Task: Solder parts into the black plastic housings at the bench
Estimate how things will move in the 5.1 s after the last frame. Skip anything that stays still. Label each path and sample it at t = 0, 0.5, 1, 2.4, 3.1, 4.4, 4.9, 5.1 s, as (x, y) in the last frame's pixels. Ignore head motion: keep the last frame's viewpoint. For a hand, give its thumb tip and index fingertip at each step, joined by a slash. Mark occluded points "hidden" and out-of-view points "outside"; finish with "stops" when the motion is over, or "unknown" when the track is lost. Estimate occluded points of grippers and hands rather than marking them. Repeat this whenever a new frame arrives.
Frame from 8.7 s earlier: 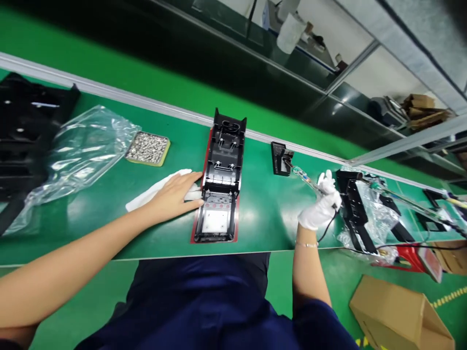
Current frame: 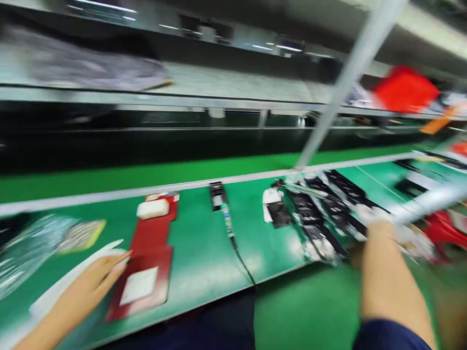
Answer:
soldering iron with clear green handle: (227, 218) (227, 218) (227, 218) (227, 218) (227, 218) (215, 215) (222, 204) (224, 201)
black plastic housing: (10, 229) (10, 229) outside (139, 242) (142, 235) stops
small metal insert: hidden hidden hidden hidden hidden (65, 230) (68, 248) (122, 260)

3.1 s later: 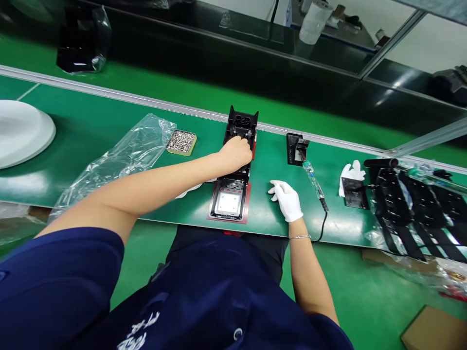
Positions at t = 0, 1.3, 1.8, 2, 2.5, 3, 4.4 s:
soldering iron with clear green handle: (312, 176) (335, 179) (326, 168) (324, 164) stops
small metal insert: hidden (176, 135) (193, 155) (224, 181) hidden hidden hidden
left hand: (245, 154)/(244, 156) (176, 132)/(173, 134) (201, 155)/(194, 156) (224, 178)/(220, 178) (238, 179)/(235, 184) (233, 184)/(239, 182) (238, 179)/(233, 182)
right hand: (275, 182)/(272, 183) (353, 186)/(342, 182) unknown

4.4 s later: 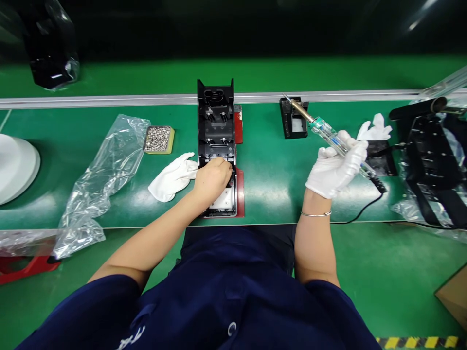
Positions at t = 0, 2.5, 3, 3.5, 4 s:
small metal insert: hidden hidden (161, 135) (203, 165) hidden
left hand: (228, 168)/(225, 173) (158, 144)/(161, 145) (159, 141)/(162, 143) (199, 164)/(199, 165) (207, 169)/(206, 173)
right hand: (369, 140)/(346, 141) (368, 139)/(350, 140) (370, 141)/(349, 140) (378, 134)/(377, 121) (376, 136)/(376, 123)

